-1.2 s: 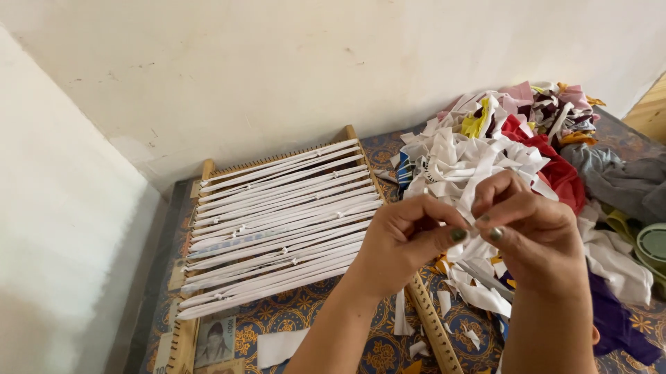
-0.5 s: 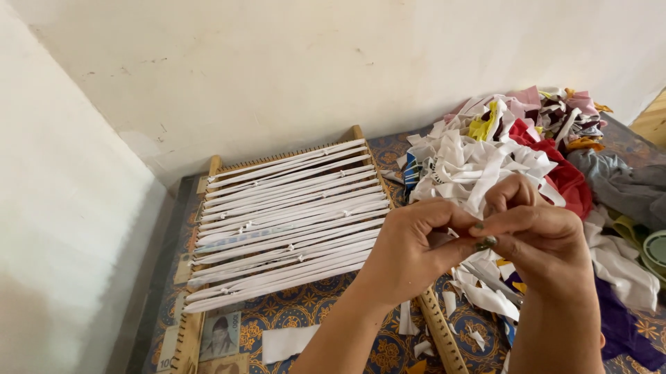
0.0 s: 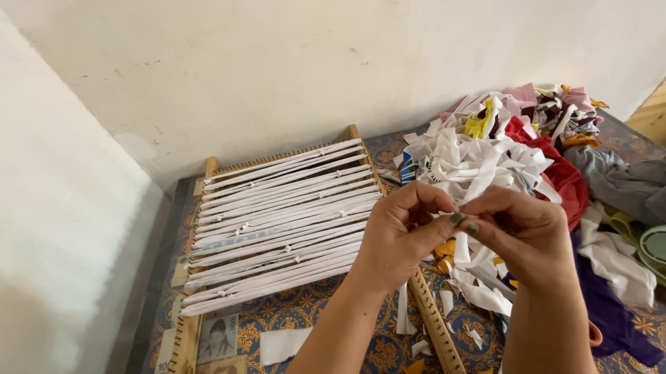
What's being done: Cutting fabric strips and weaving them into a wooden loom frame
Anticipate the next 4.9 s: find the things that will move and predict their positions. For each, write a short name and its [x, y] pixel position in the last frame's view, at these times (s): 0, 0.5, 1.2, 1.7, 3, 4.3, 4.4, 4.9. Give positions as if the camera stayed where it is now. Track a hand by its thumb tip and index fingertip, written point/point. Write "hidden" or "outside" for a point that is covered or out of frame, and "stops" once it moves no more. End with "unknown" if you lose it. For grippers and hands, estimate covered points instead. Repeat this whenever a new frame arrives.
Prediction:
white fabric strip: [460, 226] [461, 220] [457, 219] [448, 218] [439, 215] [442, 213] [442, 212] [432, 210]
left hand: [457, 228]/[452, 216] [455, 231]/[447, 226] [445, 224]/[456, 208] [444, 218]/[453, 216] [424, 214]/[433, 200] [432, 217]/[436, 207] [433, 217]/[438, 199] [427, 208]/[428, 196]
right hand: [468, 227]/[466, 215] [473, 231]/[468, 206] [464, 218]/[470, 212] [462, 211]/[461, 205] [461, 230]/[464, 223] [451, 213]/[449, 205] [455, 212]/[453, 205] [436, 219]/[443, 215]

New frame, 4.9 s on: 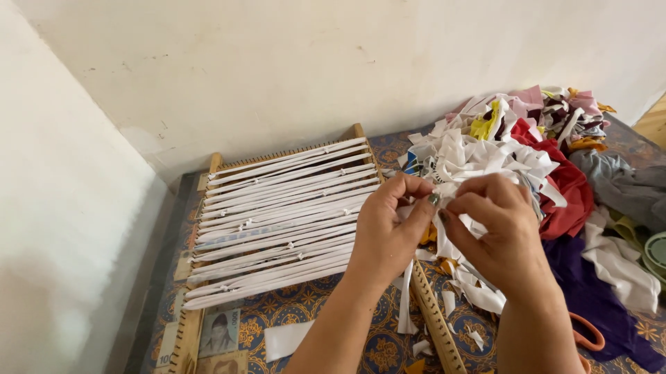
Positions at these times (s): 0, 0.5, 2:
white fabric strip: [438, 210] [424, 210] [445, 205]
left hand: [433, 207]/[435, 196] [419, 196]/[422, 199] [425, 214]/[431, 208]
right hand: [442, 219]/[449, 215] [423, 225]/[449, 242] [468, 202]/[460, 198]

